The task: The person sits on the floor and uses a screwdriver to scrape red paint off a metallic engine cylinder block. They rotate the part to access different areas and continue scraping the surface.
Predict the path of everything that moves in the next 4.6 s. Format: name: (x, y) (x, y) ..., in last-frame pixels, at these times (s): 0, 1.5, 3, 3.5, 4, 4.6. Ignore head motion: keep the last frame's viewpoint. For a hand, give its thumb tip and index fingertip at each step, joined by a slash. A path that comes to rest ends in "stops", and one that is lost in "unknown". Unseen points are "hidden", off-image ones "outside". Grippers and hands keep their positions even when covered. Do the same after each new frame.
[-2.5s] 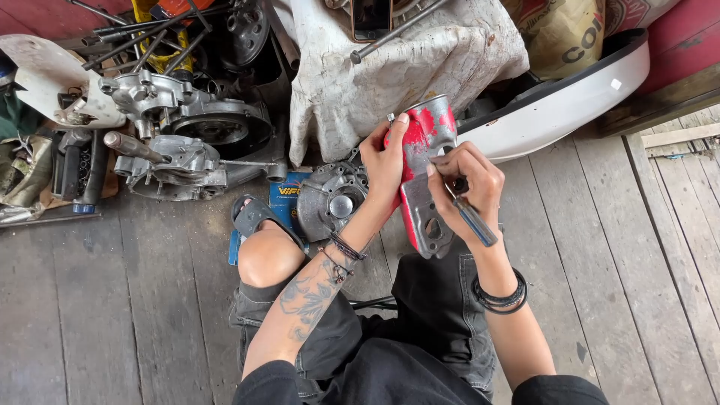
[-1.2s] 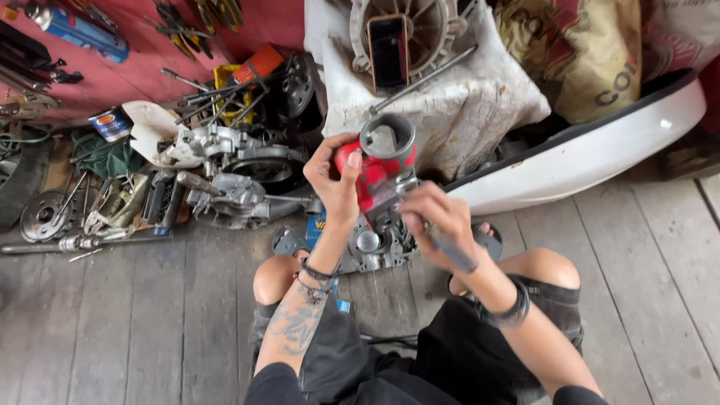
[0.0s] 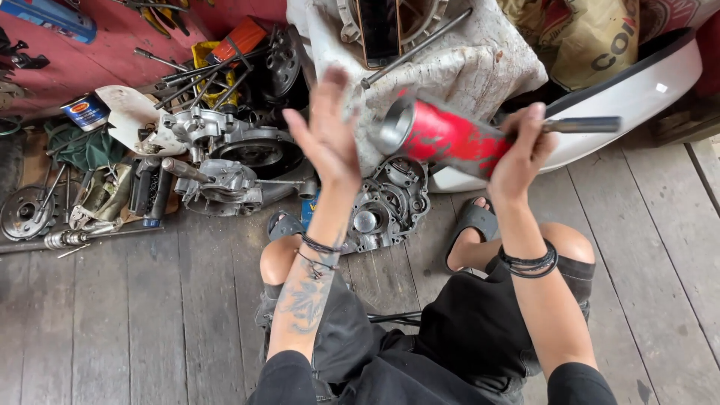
red and grey metal engine part: (450, 137) (431, 141) (425, 153) (404, 150) (396, 143) (404, 154)
screwdriver: (568, 125) (506, 133) (519, 162) (458, 227) (445, 220) (442, 216)
left hand: (285, 113)/(330, 68) (371, 98)/(379, 93) (380, 123)/(391, 141) (375, 119)/(376, 119) (369, 125)/(374, 142) (394, 143)/(378, 147)
right hand: (541, 111)/(509, 137) (475, 130)/(453, 136) (486, 137)/(462, 124) (419, 178)/(432, 176) (417, 169)/(428, 183) (412, 163)/(426, 180)

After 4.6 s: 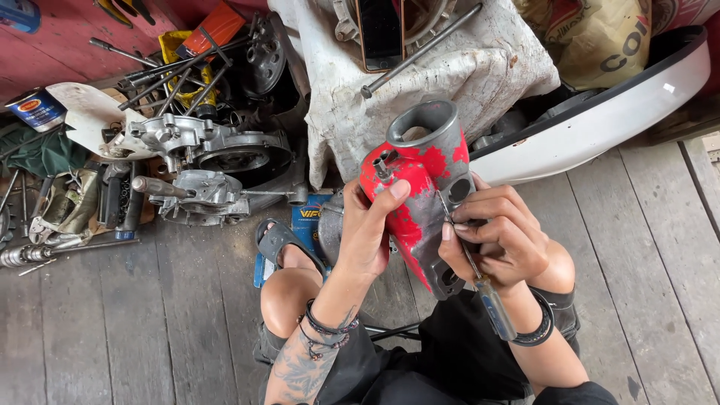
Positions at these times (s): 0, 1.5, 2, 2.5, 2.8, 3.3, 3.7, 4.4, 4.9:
red and grey metal engine part: (424, 194) (419, 200) (421, 198) (417, 196) (417, 204) (423, 220) (434, 246) (422, 212) (419, 203)
screwdriver: (480, 283) (486, 242) (488, 236) (481, 214) (503, 190) (513, 227) (509, 241) (499, 272) (503, 265)
left hand: (414, 184)/(392, 181) (428, 174)/(414, 186) (424, 170)/(408, 183) (432, 166)/(416, 173) (439, 169)/(419, 173) (380, 224)/(374, 209) (369, 254)/(370, 242) (391, 192)/(371, 217) (382, 184)/(369, 190)
right hand: (441, 217)/(457, 236) (440, 184)/(455, 202) (442, 178)/(454, 196) (435, 169)/(443, 181) (448, 155)/(451, 171) (471, 212)/(472, 213) (500, 238)/(479, 232) (464, 240)/(457, 238) (461, 235)/(475, 236)

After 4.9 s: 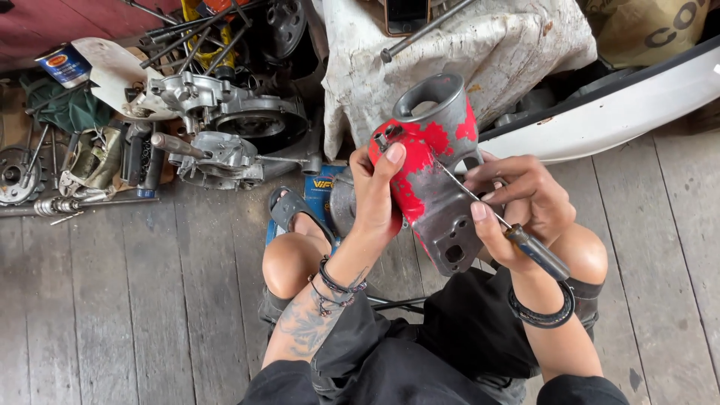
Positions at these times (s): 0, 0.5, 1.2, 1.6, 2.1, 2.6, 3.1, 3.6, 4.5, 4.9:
red and grey metal engine part: (433, 171) (435, 176) (429, 172) (425, 168) (394, 202) (406, 236) (419, 233) (413, 238) (403, 238) (423, 233)
screwdriver: (514, 233) (509, 236) (500, 214) (495, 177) (514, 222) (492, 248) (439, 224) (433, 280) (446, 298) (474, 276)
left hand: (398, 148)/(383, 156) (419, 149)/(393, 157) (426, 131)/(399, 147) (421, 127)/(402, 141) (386, 169)/(363, 200) (419, 243)/(389, 246) (441, 269)/(391, 250) (434, 261)/(393, 252) (416, 257)/(387, 243) (438, 270)/(395, 224)
right hand: (474, 200)/(488, 204) (471, 199)/(489, 218) (465, 178)/(477, 193) (457, 141)/(457, 156) (483, 215)/(493, 192) (468, 246)/(479, 262) (434, 231)/(451, 241) (420, 253)/(419, 236) (427, 270)/(421, 251) (460, 250)/(455, 226)

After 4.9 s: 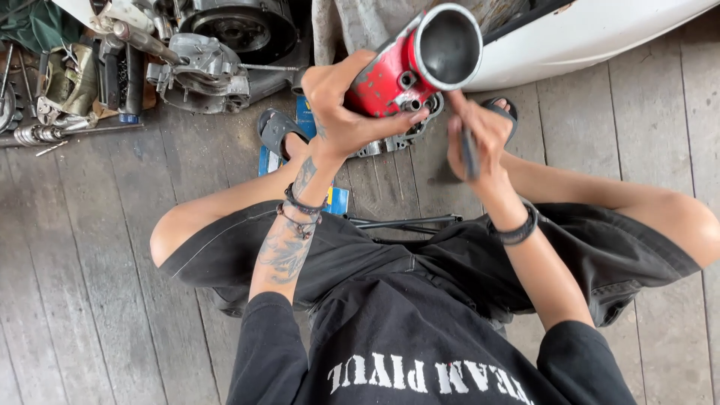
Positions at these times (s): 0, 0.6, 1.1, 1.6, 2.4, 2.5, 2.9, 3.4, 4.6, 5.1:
red and grey metal engine part: (411, 70) (377, 66) (413, 20) (450, 21) (413, 7) (414, 10) outside outside outside outside
screwdriver: (468, 146) (440, 173) (527, 70) (571, 43) (506, 69) (514, 65) (497, 64) (485, 74) (504, 69) (484, 81)
left hand: (427, 116)/(378, 60) (355, 27)/(332, 72) outside (399, 8)/outside outside outside outside outside outside outside
right hand: (454, 118)/(450, 90) (423, 144)/(414, 103) (482, 9)/outside outside/(535, 13) (444, 39)/(462, 37) (457, 31)/(474, 43) (434, 23)/(452, 33) (432, 29)/(447, 50) (448, 26)/(463, 48) (431, 40)/(446, 55)

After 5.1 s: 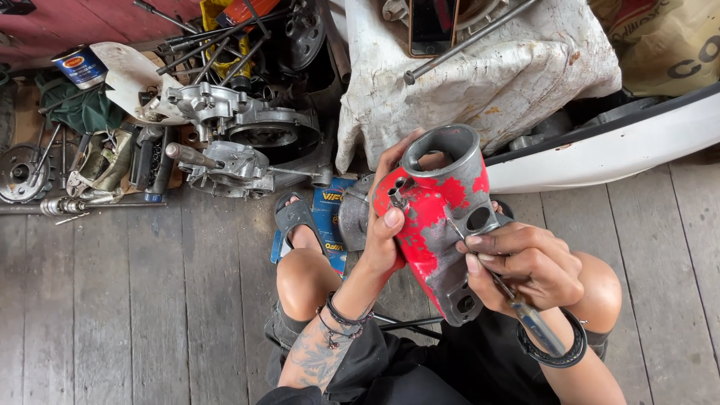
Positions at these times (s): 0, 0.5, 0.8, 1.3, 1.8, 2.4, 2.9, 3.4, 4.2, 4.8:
screwdriver: (518, 304) (524, 302) (520, 296) (521, 295) (515, 298) (530, 286) (524, 294) (528, 294) (524, 277) (517, 261)
left hand: (395, 214)/(417, 132) (406, 209)/(427, 130) (406, 207)/(424, 131) (410, 204)/(428, 131) (410, 210)/(421, 129) (411, 193)/(431, 125) (410, 201)/(429, 127) (417, 209)/(426, 126) (414, 193)/(417, 127) (420, 184)/(412, 129)
right hand: (466, 254)/(479, 265) (471, 251)/(484, 263) (470, 246)/(483, 260) (472, 243)/(488, 257) (465, 245)/(479, 261) (471, 239)/(487, 254) (468, 246)/(484, 260) (467, 247)/(485, 265) (464, 234)/(481, 247) (461, 214)/(479, 228)

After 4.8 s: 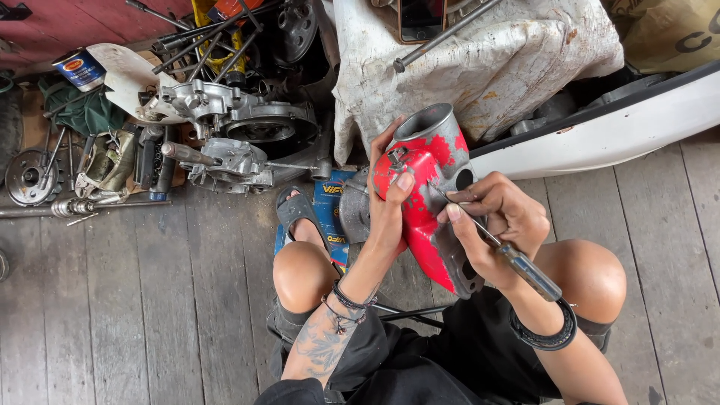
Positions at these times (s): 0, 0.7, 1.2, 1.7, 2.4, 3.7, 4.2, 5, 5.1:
red and grey metal engine part: (429, 198) (426, 198) (423, 193) (416, 186) (416, 186) (413, 183) (410, 182) (409, 187) (408, 188)
screwdriver: (506, 250) (510, 244) (500, 255) (491, 255) (497, 257) (493, 270) (491, 269) (492, 277) (490, 281)
left hand: (405, 175)/(398, 119) (407, 174)/(397, 119) (405, 180)/(389, 121) (406, 189)/(375, 128) (400, 189)/(372, 127) (394, 193)/(366, 124) (394, 196)/(366, 128) (371, 208)/(357, 128) (378, 215)/(365, 130)
right hand: (449, 203)/(468, 218) (452, 201)/(467, 215) (444, 204)/(463, 220) (443, 202)/(458, 217) (446, 204)/(463, 223) (439, 218)/(455, 231) (439, 217)/(456, 232) (440, 228)/(454, 239) (436, 232)/(452, 243)

